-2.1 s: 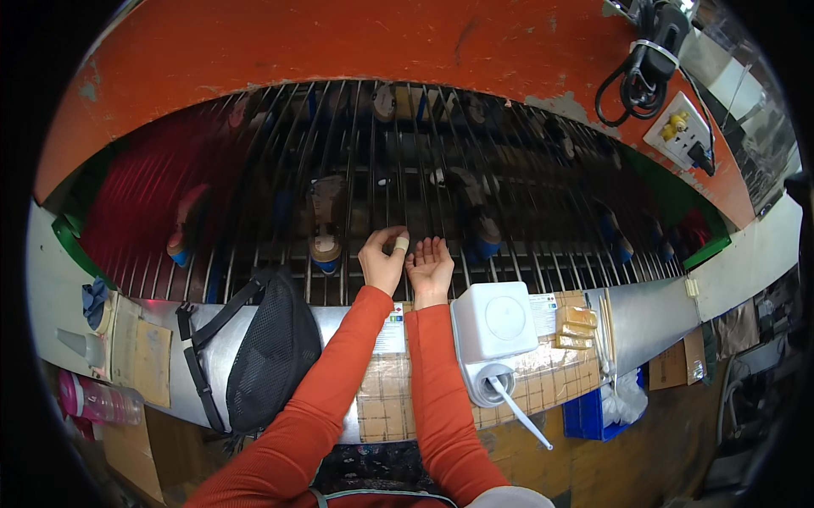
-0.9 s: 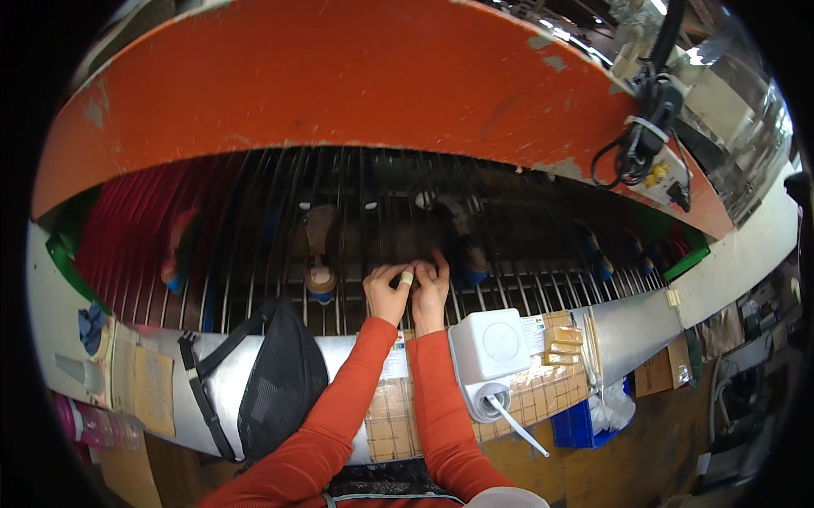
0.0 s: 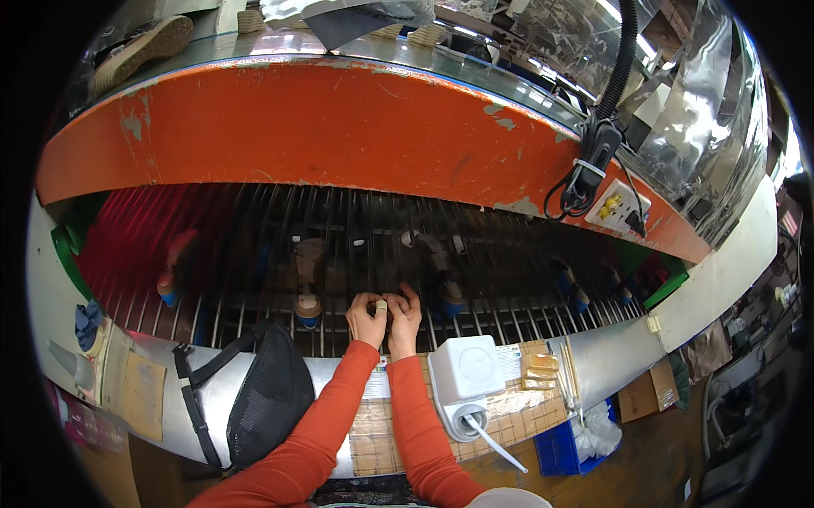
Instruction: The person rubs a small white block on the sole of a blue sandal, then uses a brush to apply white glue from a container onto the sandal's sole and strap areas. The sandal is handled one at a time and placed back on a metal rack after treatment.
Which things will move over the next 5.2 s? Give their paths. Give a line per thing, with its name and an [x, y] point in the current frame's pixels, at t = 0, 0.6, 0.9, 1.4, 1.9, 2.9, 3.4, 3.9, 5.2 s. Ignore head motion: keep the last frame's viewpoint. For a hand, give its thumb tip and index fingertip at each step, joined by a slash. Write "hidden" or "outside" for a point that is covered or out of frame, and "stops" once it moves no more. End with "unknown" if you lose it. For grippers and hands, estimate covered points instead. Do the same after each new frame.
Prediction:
left hand: [379, 300]/[377, 299] [367, 296]/[367, 296] [362, 285]/[361, 293] [355, 292]/[357, 291] [355, 290]/[356, 289] [348, 296]/[353, 296] [346, 297]/[352, 295] [346, 293]/[347, 295] [352, 299]/[353, 294]
right hand: [389, 297]/[401, 284] [387, 291]/[395, 281] [374, 288]/[380, 276] [371, 293]/[376, 281] [372, 293]/[376, 280] [372, 288]/[380, 280] [377, 287]/[385, 279] [364, 290]/[372, 282] [368, 292]/[377, 283]

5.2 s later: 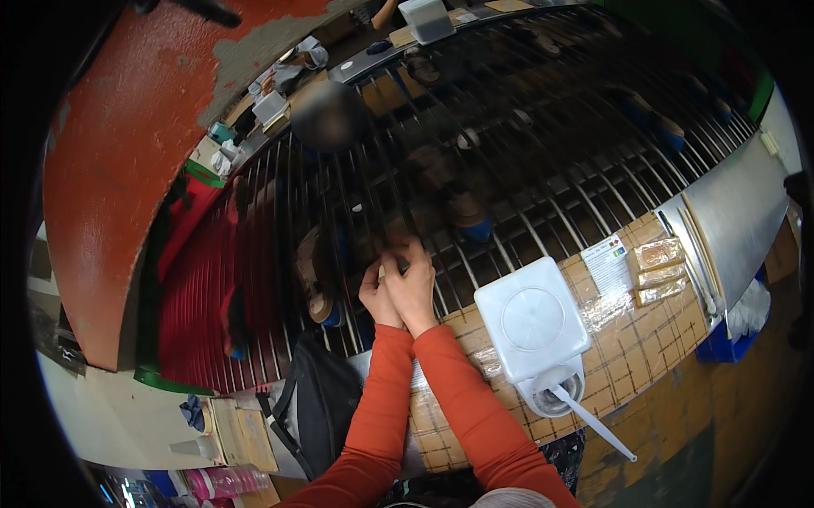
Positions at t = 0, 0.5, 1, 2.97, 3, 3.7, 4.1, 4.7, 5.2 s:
left hand: [387, 263]/[387, 256] [379, 266]/[380, 258] [378, 262]/[382, 251] [380, 264]/[383, 258] [379, 264]/[383, 258] [384, 262]/[389, 254] [401, 259]/[406, 254] [412, 249]/[412, 247] [415, 246]/[416, 244]
right hand: [387, 254]/[395, 236] [390, 251]/[400, 234] [391, 252]/[398, 232] [386, 258]/[391, 238] [386, 258]/[390, 239] [390, 253]/[396, 237] [402, 252]/[408, 235] [411, 246]/[418, 230] [416, 240]/[417, 227]

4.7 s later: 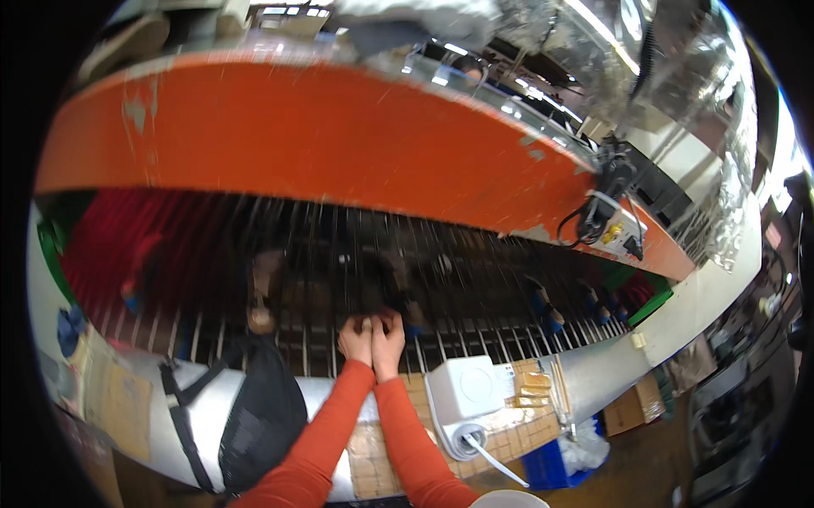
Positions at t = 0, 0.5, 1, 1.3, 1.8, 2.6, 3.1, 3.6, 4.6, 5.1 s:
left hand: [366, 318]/[363, 316] [374, 317]/[371, 316] [383, 320]/[382, 317] [383, 318]/[382, 317] stops
right hand: [375, 315]/[382, 308] [383, 313]/[385, 305] [390, 315]/[393, 306] stops

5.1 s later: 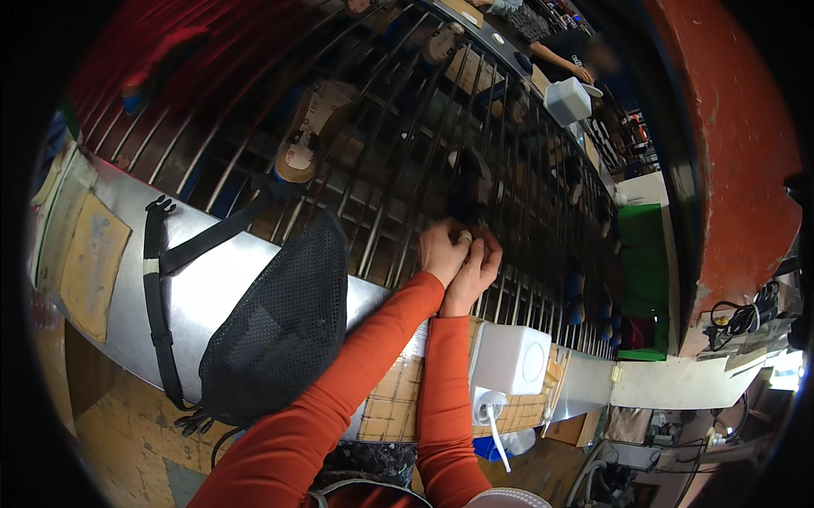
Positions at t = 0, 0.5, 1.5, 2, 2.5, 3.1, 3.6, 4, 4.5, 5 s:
black mesh pouch with straps: [279, 325] [279, 325] [279, 325] [279, 325] [279, 325] [279, 325] [279, 325] [279, 332] [288, 338] [299, 336]
left hand: [465, 231]/[462, 229] [470, 235]/[469, 228] [471, 237]/[470, 231] [473, 240]/[474, 233] stops
right hand: [480, 241]/[483, 229] [483, 241]/[486, 230] [484, 242]/[489, 230] [486, 244]/[492, 233] [489, 245]/[494, 233] [489, 245]/[493, 234] [350, 172]/[354, 171] [274, 263]/[256, 255] [241, 324]/[217, 331] [199, 361]/[173, 349]

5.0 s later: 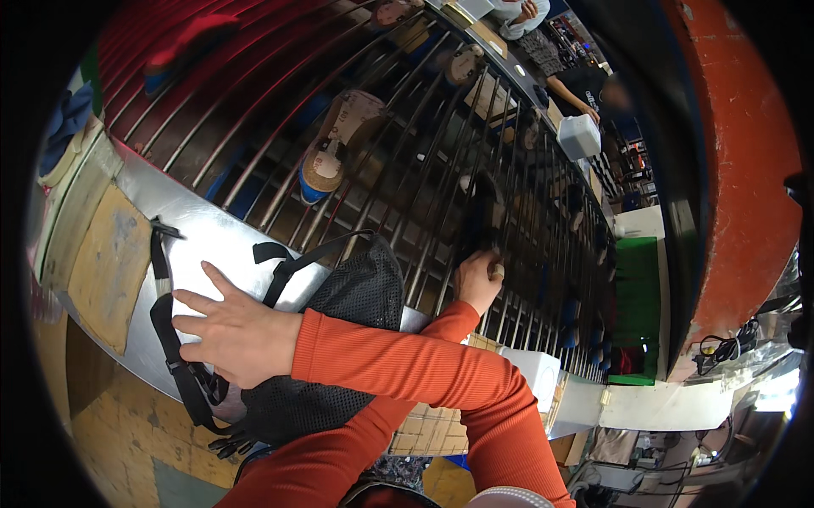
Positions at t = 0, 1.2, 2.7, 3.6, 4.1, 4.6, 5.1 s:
black mesh pouch with straps: [328, 353] [324, 334] [333, 344] stops
left hand: [498, 265]/[498, 259] [489, 260]/[488, 254] [457, 250]/[460, 237] [439, 235]/[438, 226] stops
right hand: [227, 376]/[198, 361] [241, 412]/[233, 378] [475, 280]/[480, 272] [476, 270]/[480, 258] stops

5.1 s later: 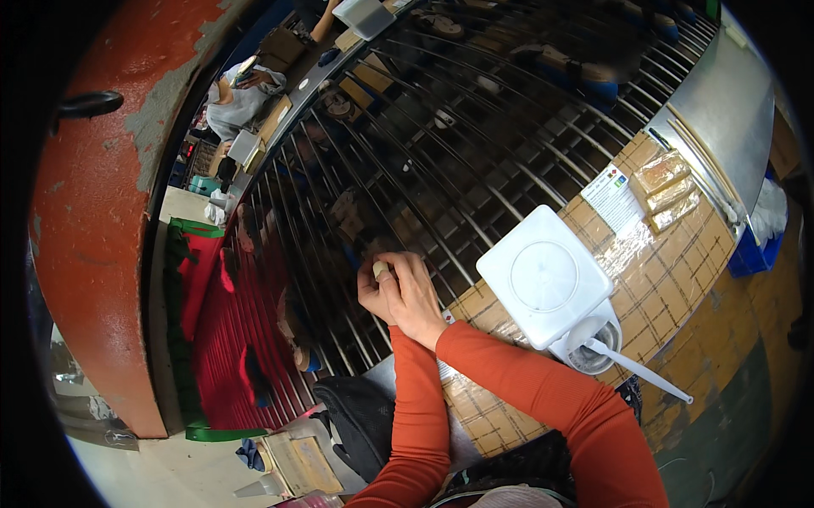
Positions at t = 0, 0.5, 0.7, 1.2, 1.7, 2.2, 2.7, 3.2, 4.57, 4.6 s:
left hand: [384, 261]/[379, 257] [384, 260]/[379, 256] [380, 261]/[376, 255] [372, 264]/[371, 250] [365, 266]/[379, 236] [350, 268]/[384, 221] [352, 267]/[383, 220] [358, 263]/[387, 224] [375, 254]/[385, 236] [376, 254]/[385, 236]
right hand: [384, 274]/[383, 255] [385, 274]/[384, 256] [385, 273]/[384, 254] [384, 269]/[386, 239] [385, 267]/[387, 234] unknown

